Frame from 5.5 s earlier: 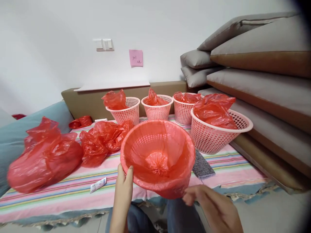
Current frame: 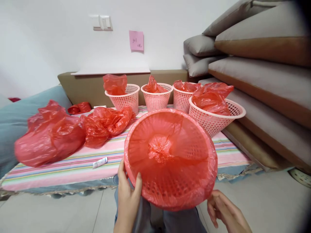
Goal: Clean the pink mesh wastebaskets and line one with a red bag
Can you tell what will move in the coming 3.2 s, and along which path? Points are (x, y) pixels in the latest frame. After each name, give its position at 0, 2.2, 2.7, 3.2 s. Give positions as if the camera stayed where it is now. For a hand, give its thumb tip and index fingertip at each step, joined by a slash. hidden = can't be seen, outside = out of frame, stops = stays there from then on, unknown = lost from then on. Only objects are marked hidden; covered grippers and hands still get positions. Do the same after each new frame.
pink mesh wastebasket: (171, 162) (161, 164) (163, 147) (161, 139)
red plastic liner bag: (167, 154) (160, 156) (163, 144) (160, 137)
left hand: (138, 173)/(124, 158) (169, 158)/(169, 143) (175, 146)/(170, 140) (156, 159)/(159, 160)
right hand: (210, 193)/(208, 209) (193, 171)/(192, 175) (195, 165)/(195, 173) (196, 150)/(191, 155)

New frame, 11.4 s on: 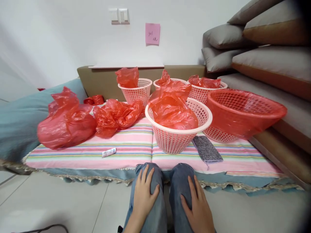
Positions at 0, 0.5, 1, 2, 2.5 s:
crumpled red plastic bag: (172, 109) (172, 109) (172, 109) (173, 112) (172, 119)
left hand: (154, 185)/(154, 170) (155, 172)/(153, 165) (154, 174)/(153, 166) (158, 138)/(159, 131) (165, 146)/(167, 138)
right hand: (185, 194)/(189, 177) (177, 177)/(178, 166) (175, 179)/(176, 170) (206, 104)/(199, 116) (171, 105)/(172, 103)

